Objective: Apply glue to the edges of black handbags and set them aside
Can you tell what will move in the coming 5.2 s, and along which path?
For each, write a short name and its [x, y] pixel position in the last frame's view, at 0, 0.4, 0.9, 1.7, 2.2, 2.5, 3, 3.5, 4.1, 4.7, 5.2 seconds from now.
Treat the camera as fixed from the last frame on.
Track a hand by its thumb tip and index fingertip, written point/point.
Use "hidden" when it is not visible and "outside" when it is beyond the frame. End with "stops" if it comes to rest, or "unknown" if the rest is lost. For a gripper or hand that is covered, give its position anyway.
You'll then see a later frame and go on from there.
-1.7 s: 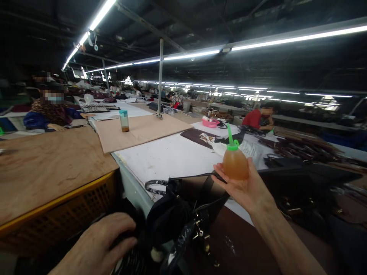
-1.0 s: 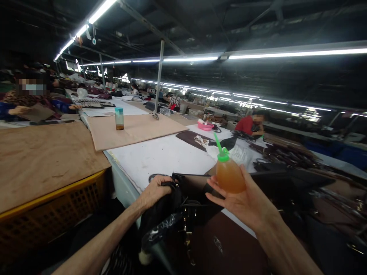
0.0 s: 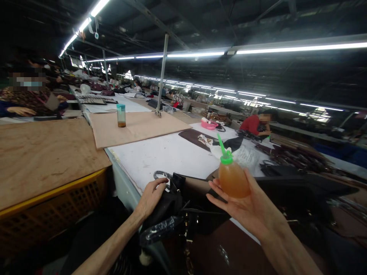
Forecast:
glue squeeze bottle with green nozzle: [233, 178] [232, 179] [232, 181] [230, 180] [234, 180] [241, 183] [267, 210] [271, 220] [255, 218] [251, 216] [250, 220]
black handbag with tan side panels: [192, 209] [192, 211] [192, 215] [190, 211] [190, 208] [191, 207] [192, 187] [160, 235] [154, 237] stops
left hand: [166, 182]/[170, 183] [189, 189]/[173, 176] [183, 195]/[175, 193] unknown
right hand: [240, 170]/[221, 172] [240, 170]/[222, 170] [240, 173]/[223, 170] [236, 170]/[220, 170] [245, 167]/[224, 172] [251, 172]/[232, 175] [271, 201]/[250, 198] [275, 222]/[277, 202] [255, 221]/[262, 200] [252, 216]/[257, 199] [250, 220]/[255, 202]

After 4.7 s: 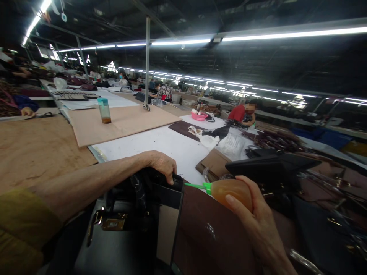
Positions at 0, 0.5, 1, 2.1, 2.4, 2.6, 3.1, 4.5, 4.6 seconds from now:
glue squeeze bottle with green nozzle: [230, 193] [229, 197] [226, 198] [223, 221] [219, 228] [218, 233] [231, 221] [215, 218] [215, 219]
black handbag with tan side panels: [138, 225] [137, 226] [137, 223] [139, 224] [138, 225] [139, 225] [153, 192] [158, 199] [156, 200]
left hand: [171, 185]/[172, 187] [172, 186]/[173, 187] [172, 184]/[173, 185] [172, 184]/[175, 184] [171, 184]/[175, 183] [171, 182]/[173, 182] [182, 168]/[182, 166] [182, 183]/[184, 180] [180, 184]/[182, 181]
right hand: [230, 193]/[236, 178] [228, 196]/[234, 181] [226, 198]/[231, 183] [223, 219]/[225, 201] [219, 228]/[222, 209] [217, 234]/[220, 212] [233, 215]/[233, 204] [216, 217]/[220, 206] [215, 218]/[220, 207]

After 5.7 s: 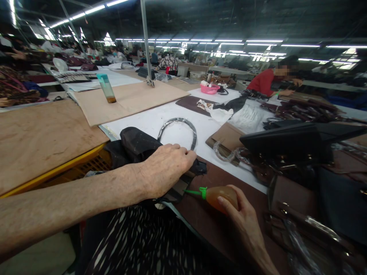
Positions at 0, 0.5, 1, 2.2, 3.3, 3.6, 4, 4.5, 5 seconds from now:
glue squeeze bottle with green nozzle: [221, 199] [225, 197] [221, 204] [214, 214] [208, 219] [207, 222] [208, 221] [205, 226] [215, 228]
black handbag with tan side panels: [158, 176] [157, 176] [155, 180] [152, 180] stops
left hand: [181, 169]/[186, 165] [183, 172]/[186, 168] [178, 175]/[184, 172] [178, 181]/[183, 179] [178, 185]/[184, 180] stops
right hand: [221, 196]/[226, 188] [225, 195]/[231, 187] [221, 199]/[227, 194] [217, 205]/[214, 206] [211, 205]/[202, 208] [211, 207]/[202, 212] [213, 207]/[201, 211] [210, 209]/[196, 215] [218, 218]/[218, 212]

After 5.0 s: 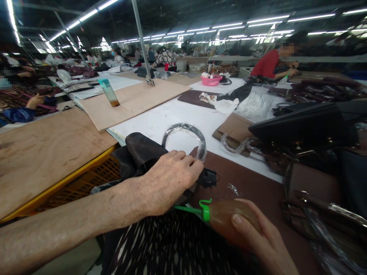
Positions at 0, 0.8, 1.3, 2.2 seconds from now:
glue squeeze bottle with green nozzle: [231, 221] [232, 222] [230, 211] [235, 202]
black handbag with tan side panels: [162, 180] [161, 179] [166, 171] [172, 164]
left hand: [187, 179]/[193, 177] [187, 182]/[194, 179] [189, 172]/[195, 168] [196, 154]/[197, 153]
right hand: [233, 211]/[232, 205] [233, 215]/[236, 208] [227, 211]/[237, 197] [231, 202]/[242, 191]

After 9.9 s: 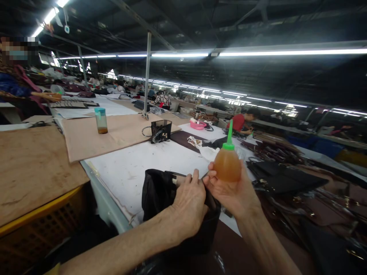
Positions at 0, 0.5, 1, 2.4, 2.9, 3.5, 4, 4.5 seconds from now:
glue squeeze bottle with green nozzle: [228, 164] [224, 182] [223, 215] [253, 224] [245, 224] [244, 223] [245, 225] [245, 231]
black handbag with tan side panels: [181, 212] [183, 216] [180, 224] [142, 250] [137, 259] stops
left hand: [207, 211]/[205, 183] [178, 214]/[173, 197] [180, 201]/[167, 190] [168, 204]/[168, 210] [165, 213]/[166, 219] [167, 214]/[165, 220] [167, 212]/[168, 218] [168, 210]/[166, 215]
right hand: [235, 160]/[219, 160] [232, 173]/[217, 174] [234, 200]/[212, 205] [255, 225]/[259, 201] [247, 221]/[247, 202] [246, 218]/[247, 202] [247, 222]/[248, 205] [247, 226]/[247, 209]

